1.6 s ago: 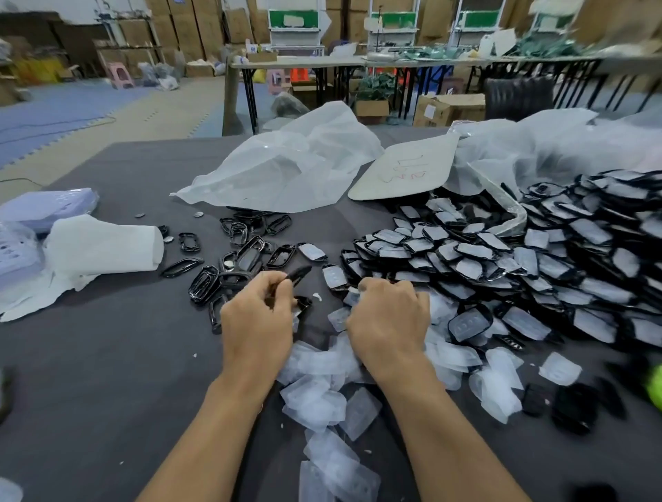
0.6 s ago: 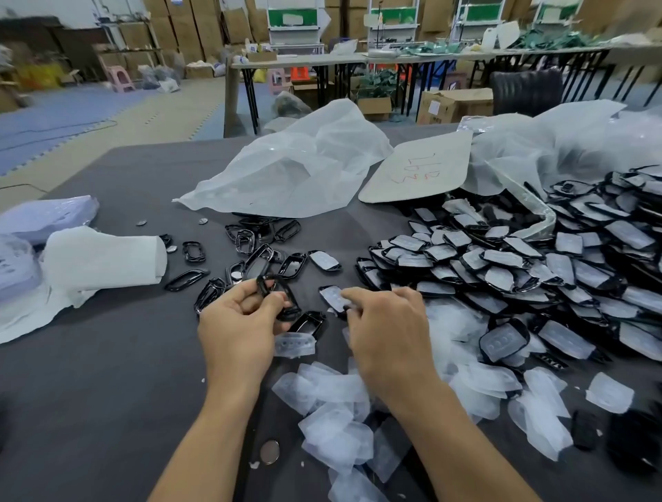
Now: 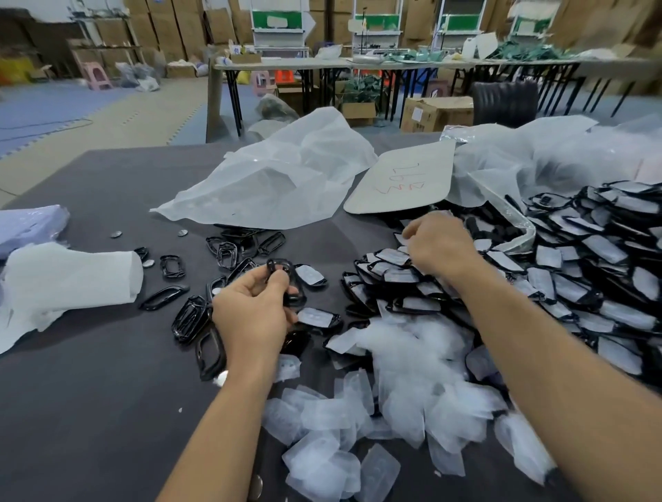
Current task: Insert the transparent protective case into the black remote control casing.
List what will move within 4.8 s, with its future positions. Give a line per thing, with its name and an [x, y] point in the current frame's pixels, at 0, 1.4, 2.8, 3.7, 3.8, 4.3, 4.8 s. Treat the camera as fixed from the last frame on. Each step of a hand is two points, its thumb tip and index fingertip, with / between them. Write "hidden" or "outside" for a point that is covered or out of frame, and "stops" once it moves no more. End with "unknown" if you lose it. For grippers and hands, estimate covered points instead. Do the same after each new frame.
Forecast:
black remote casing frame: [286, 284] [237, 309] [250, 324] [275, 331] [278, 331] [269, 327] [277, 339]
black remote casing insert: hidden [307, 268] [306, 319] [288, 333] [284, 332] [279, 327] [279, 340]
left hand: [282, 270]/[288, 269] [234, 300]/[237, 297] [263, 345]/[261, 322] [289, 348]/[285, 339] [298, 354]/[291, 346] [270, 339]/[264, 313] [266, 332]/[276, 334]
right hand: [417, 244]/[404, 244] [312, 271]/[299, 269] [308, 330]/[296, 310] [293, 324]/[296, 341] [293, 323]/[296, 342] [282, 327]/[275, 341] [284, 316]/[285, 346]

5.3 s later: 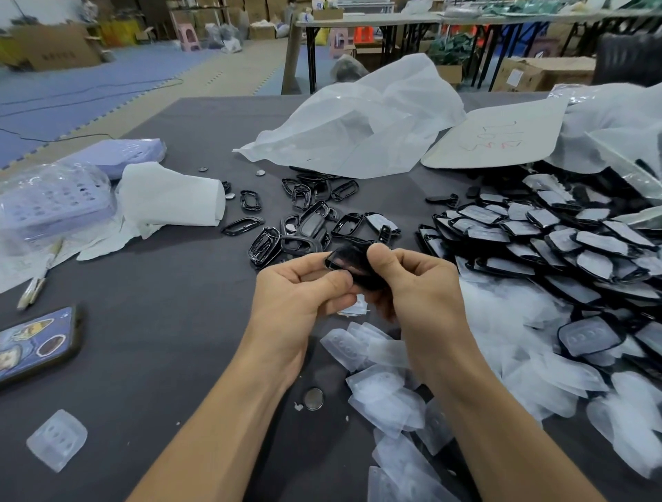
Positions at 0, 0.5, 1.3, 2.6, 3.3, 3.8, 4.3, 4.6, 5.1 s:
black remote casing frame: [355, 265] [354, 259] [355, 272] [289, 258] [328, 277] [338, 283] [339, 286] [347, 288] [350, 293]
black remote casing insert: [357, 265] [355, 259] [355, 272] [289, 258] [328, 277] [338, 283] [339, 286] [347, 288] [350, 293]
transparent protective case: [354, 306] [354, 306] [354, 306] [354, 306] [358, 258] [370, 276] [343, 283] [356, 284] [351, 290]
left hand: [350, 281]/[355, 266] [345, 273]/[348, 263] [342, 275]/[348, 267] [289, 255]/[302, 256] [322, 267]/[331, 261] [340, 276]/[349, 269] [345, 267]/[351, 267] [357, 268]/[363, 272] [359, 280]/[366, 277]
right hand: [369, 245]/[359, 277] [390, 236]/[362, 267] [356, 274]/[360, 278] [363, 290]/[352, 280] [370, 258]/[358, 272] [379, 238]/[370, 264] [350, 269]/[344, 267] [351, 275]/[351, 269] [348, 287]/[353, 284]

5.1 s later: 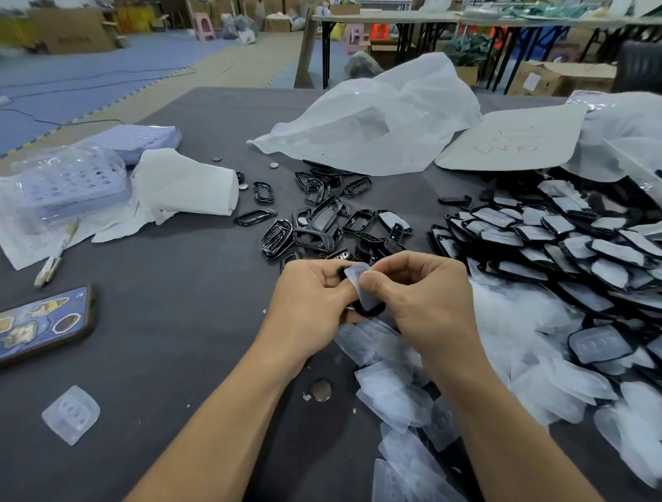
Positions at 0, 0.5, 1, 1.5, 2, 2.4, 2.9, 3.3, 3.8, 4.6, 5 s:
black remote casing frame: [361, 289] [355, 287] [348, 286] [365, 295] [364, 285] [363, 285] [363, 280] [365, 276] [367, 280] [367, 286] [359, 281]
black remote casing insert: [361, 289] [355, 287] [348, 286] [365, 295] [364, 285] [363, 285] [363, 280] [365, 276] [367, 280] [367, 286] [359, 281]
left hand: [370, 276]/[378, 274] [359, 308]/[376, 263] [359, 307]/[359, 269] [365, 312]/[373, 285] [356, 289]/[368, 275] [348, 279]/[351, 267] [340, 279]/[357, 267] [345, 276]/[352, 264] [351, 280]/[353, 268] [359, 277]/[367, 271] [350, 267]/[359, 264]
right hand: [359, 282]/[365, 279] [362, 286]/[367, 285] [360, 287]/[363, 285] [364, 276]/[367, 283] [370, 274]/[373, 282] [371, 282]/[367, 280] [378, 274]/[367, 268] [376, 269]/[367, 268] [376, 268]/[369, 268] [371, 270]/[365, 275] [374, 271]/[367, 266]

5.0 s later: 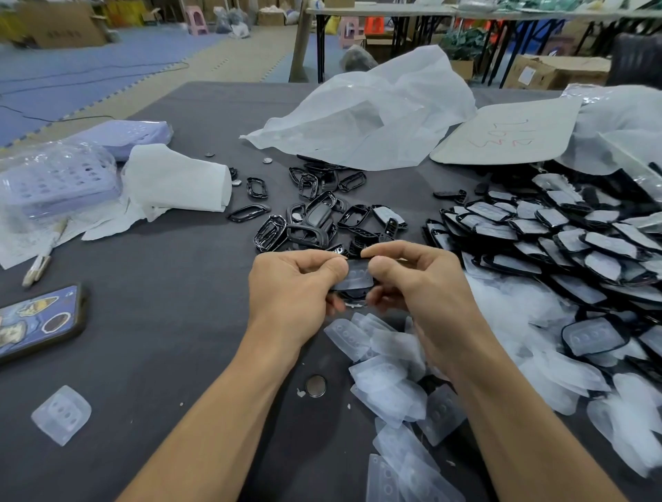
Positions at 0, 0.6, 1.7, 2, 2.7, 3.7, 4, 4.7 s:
black remote casing frame: hidden hidden [272, 234] [271, 228] [346, 245] [353, 265] [362, 266] [373, 266]
black remote casing insert: hidden hidden hidden [377, 262] [373, 245] [378, 254] [372, 264] [375, 263]
left hand: [345, 262]/[353, 259] [346, 265]/[355, 262] [335, 274]/[345, 256] [309, 256]/[321, 220] [340, 244]/[337, 228] [333, 272]/[350, 247] [340, 277]/[361, 248] [359, 288]/[372, 251]
right hand: [368, 266]/[361, 260] [363, 295]/[351, 256] [396, 268]/[389, 261] [387, 271]/[378, 259] [379, 248]/[381, 255] [391, 257]/[391, 238] [378, 259]/[375, 240] [387, 256]/[387, 256]

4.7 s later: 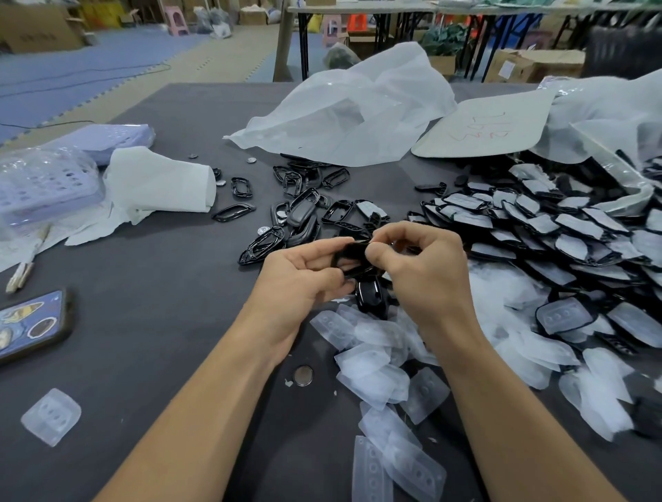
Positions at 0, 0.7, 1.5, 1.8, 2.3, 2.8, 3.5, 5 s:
black remote casing frame: [355, 257] [352, 264] [263, 233] [273, 235] [285, 235] [308, 242] [316, 250] [350, 278]
black remote casing insert: [358, 255] [354, 263] [263, 233] [273, 235] [285, 236] [308, 242] [317, 250] [351, 278]
transparent protective case: [311, 279] [311, 279] [311, 279] [304, 295] [312, 275] [348, 254] [346, 255] [352, 277]
left hand: [343, 280]/[354, 243] [337, 280]/[351, 250] [255, 241]/[246, 227] [267, 241]/[267, 226] [275, 242]/[277, 229] [302, 243]/[304, 231] [309, 247]/[311, 234] [341, 285]/[365, 260]
right hand: [368, 247]/[368, 247] [352, 259]/[361, 247] [314, 287]/[301, 263] [318, 300]/[311, 301] [324, 264]/[317, 273] [351, 255]/[350, 229] [350, 272]/[357, 264] [346, 271]/[346, 266]

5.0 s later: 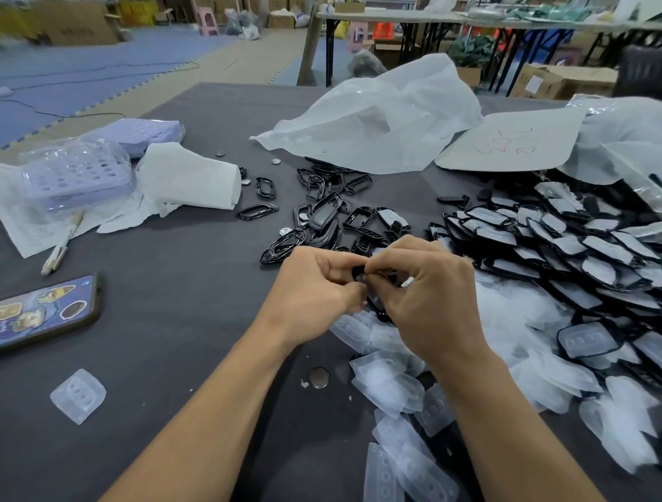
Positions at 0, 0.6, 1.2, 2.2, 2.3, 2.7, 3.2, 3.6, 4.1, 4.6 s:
black remote casing frame: [370, 285] [365, 263] [367, 264] [371, 270] [371, 270] [373, 271] [371, 264] [371, 262] [373, 261] [390, 264]
black remote casing insert: [370, 285] [365, 263] [367, 264] [371, 270] [371, 270] [373, 271] [371, 264] [371, 262] [373, 261] [390, 264]
transparent protective case: [374, 285] [363, 262] [365, 263] [371, 270] [371, 270] [372, 270] [369, 264] [369, 262] [371, 261] [387, 263]
left hand: [359, 291]/[385, 268] [357, 274]/[364, 251] [350, 259]/[362, 254] [357, 253]/[371, 256] [359, 253]/[371, 259] [355, 268]/[368, 278] [351, 267]/[358, 263] [351, 264]/[363, 254] [352, 263]/[355, 250] [355, 247]/[363, 257]
right hand: [366, 277]/[366, 273] [378, 261]/[377, 261] [377, 263]/[374, 261] [381, 252]/[374, 260] [382, 252]/[375, 260] [384, 255]/[377, 258] [371, 273]/[371, 256] [388, 279]/[371, 254] [405, 270]/[387, 237] [392, 280]/[385, 245]

